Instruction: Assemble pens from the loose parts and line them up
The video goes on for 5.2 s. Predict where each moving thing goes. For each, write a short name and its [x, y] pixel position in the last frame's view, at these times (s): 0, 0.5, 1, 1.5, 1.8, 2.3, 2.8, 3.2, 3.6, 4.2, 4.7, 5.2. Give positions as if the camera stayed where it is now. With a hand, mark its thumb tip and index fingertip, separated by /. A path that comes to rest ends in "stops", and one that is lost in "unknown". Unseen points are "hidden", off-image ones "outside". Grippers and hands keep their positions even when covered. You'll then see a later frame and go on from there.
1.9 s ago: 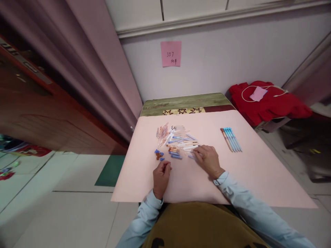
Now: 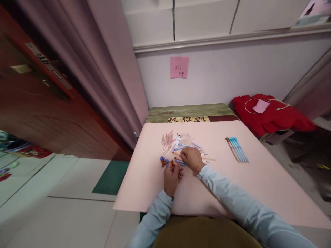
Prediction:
brown patterned pen top section: [174, 164] [174, 163] [176, 164] [177, 163] [177, 164] [179, 166] [182, 166] [181, 166] [179, 165] [179, 165] [179, 165] [182, 165]
right hand: [182, 154]/[183, 156] [180, 152]/[181, 153] [180, 150]/[180, 151] [188, 165]/[188, 164] [187, 168]/[186, 168] [182, 170]/[186, 170] [183, 152]/[182, 153] [181, 154]/[180, 155] [187, 155]/[188, 157] [185, 167]/[186, 168] [187, 164]/[189, 165] [204, 168]/[205, 166]

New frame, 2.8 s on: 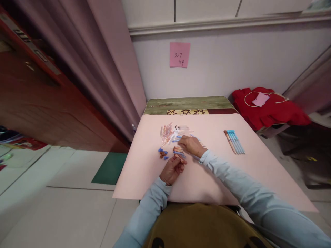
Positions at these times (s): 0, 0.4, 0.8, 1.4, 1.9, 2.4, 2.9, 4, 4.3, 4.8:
left hand: [181, 157]/[181, 161] [180, 157]/[180, 160] [176, 154]/[176, 156] [179, 155]/[178, 157] [176, 154]/[178, 156] [180, 157]/[180, 157] [178, 156]/[177, 156] [176, 157]/[176, 156] [174, 155]/[176, 158] [174, 155]/[176, 158]
right hand: [181, 144]/[179, 146] [179, 146]/[178, 148] [185, 147]/[186, 149] [183, 159]/[184, 160] [185, 156]/[187, 157] [202, 159]/[202, 157] [204, 158]/[203, 155] [203, 159]/[202, 159] [204, 159]/[203, 159] [192, 155]/[192, 155]

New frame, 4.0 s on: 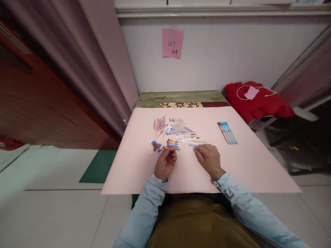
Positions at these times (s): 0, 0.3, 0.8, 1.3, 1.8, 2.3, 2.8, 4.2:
left hand: [170, 148]/[169, 148] [167, 147]/[169, 149] [167, 146]/[169, 150] [170, 147]/[171, 149] [172, 148]/[173, 150] [175, 151]/[176, 153] [170, 147]/[171, 149] [171, 148]/[172, 148]
right hand: [197, 150]/[196, 150] [197, 150]/[196, 151] [186, 146]/[186, 147] [184, 145]/[184, 146] [180, 150]/[179, 150] [177, 153]/[180, 150] [190, 151]/[190, 151] [189, 140]/[190, 141]

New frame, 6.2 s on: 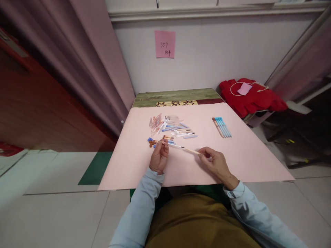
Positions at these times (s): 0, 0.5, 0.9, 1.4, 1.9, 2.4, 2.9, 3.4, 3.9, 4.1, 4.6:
peach pen barrel: [192, 152] [190, 153] [180, 153] [181, 152] [186, 150] [194, 146] [187, 138] stops
brown patterned pen top section: [163, 143] [165, 143] [165, 144] [165, 145] [170, 145] [176, 138] [174, 133] stops
left hand: [160, 143]/[162, 141] [162, 143]/[164, 142] [167, 144]/[169, 145] [168, 144]/[169, 144] [173, 144]/[174, 144] [182, 138]/[182, 141] [177, 132]/[179, 135] [177, 131]/[178, 134] [180, 128]/[181, 132] [181, 128]/[182, 131] [179, 129]/[179, 132]
right hand: [201, 155]/[199, 155] [198, 156]/[197, 156] [185, 156]/[184, 156] [188, 155]/[186, 154] [192, 152]/[192, 151] [201, 148]/[201, 148] [194, 142]/[194, 141] [191, 141]/[192, 139] [192, 140]/[194, 142] [192, 138]/[194, 145] [189, 140]/[192, 141]

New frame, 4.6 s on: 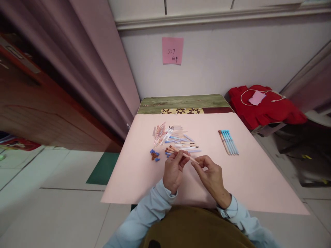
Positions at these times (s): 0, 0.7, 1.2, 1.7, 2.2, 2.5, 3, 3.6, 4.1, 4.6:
peach pen barrel: [191, 159] [191, 162] [191, 163] [189, 164] [188, 167] [187, 166] [193, 161] [194, 165] [194, 167] [190, 167]
brown patterned pen top section: [176, 150] [179, 151] [179, 149] [178, 153] [178, 155] [177, 156] [183, 152] [185, 155] [184, 155] [178, 158]
small brown pen topper: hidden hidden hidden hidden hidden hidden hidden [152, 158] [153, 157] [167, 155]
left hand: [183, 150]/[183, 151] [186, 153]/[186, 155] [187, 153]/[188, 155] [185, 155]/[187, 159] [183, 158]/[184, 160] [183, 158]/[184, 161] [184, 160]/[182, 159] [154, 161]/[153, 157] [154, 160]/[153, 156] [166, 157]/[165, 154]
right hand: [193, 162]/[196, 163] [192, 166]/[197, 169] [194, 162]/[191, 171] [190, 165]/[190, 172] [187, 170]/[187, 168] [187, 169]/[187, 173] [195, 165]/[194, 167] [197, 165]/[193, 171] [196, 164]/[192, 172] [192, 170]/[192, 171]

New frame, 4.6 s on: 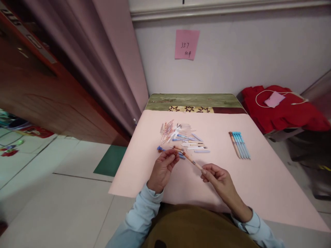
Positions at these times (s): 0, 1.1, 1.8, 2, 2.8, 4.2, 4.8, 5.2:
peach pen barrel: [199, 167] [208, 175] [203, 175] [206, 173] [236, 144] [238, 150] stops
brown patterned pen top section: [187, 157] [191, 165] [189, 164] [190, 164] [229, 135] [231, 139] stops
small brown pen topper: [176, 153] [183, 160] [183, 158] [184, 158] [227, 130] [229, 134] stops
left hand: [176, 155]/[174, 151] [183, 160]/[183, 157] [183, 157]/[180, 153] [185, 158]/[182, 155] [184, 167]/[184, 166] [184, 169]/[185, 169] [179, 167]/[180, 164] [165, 156]/[162, 153]
right hand: [202, 171]/[201, 172] [209, 175]/[206, 176] [201, 177]/[200, 174] [202, 174]/[202, 175] [235, 150]/[233, 150] [223, 145]/[224, 148] [204, 150]/[203, 150] [209, 148]/[208, 147]

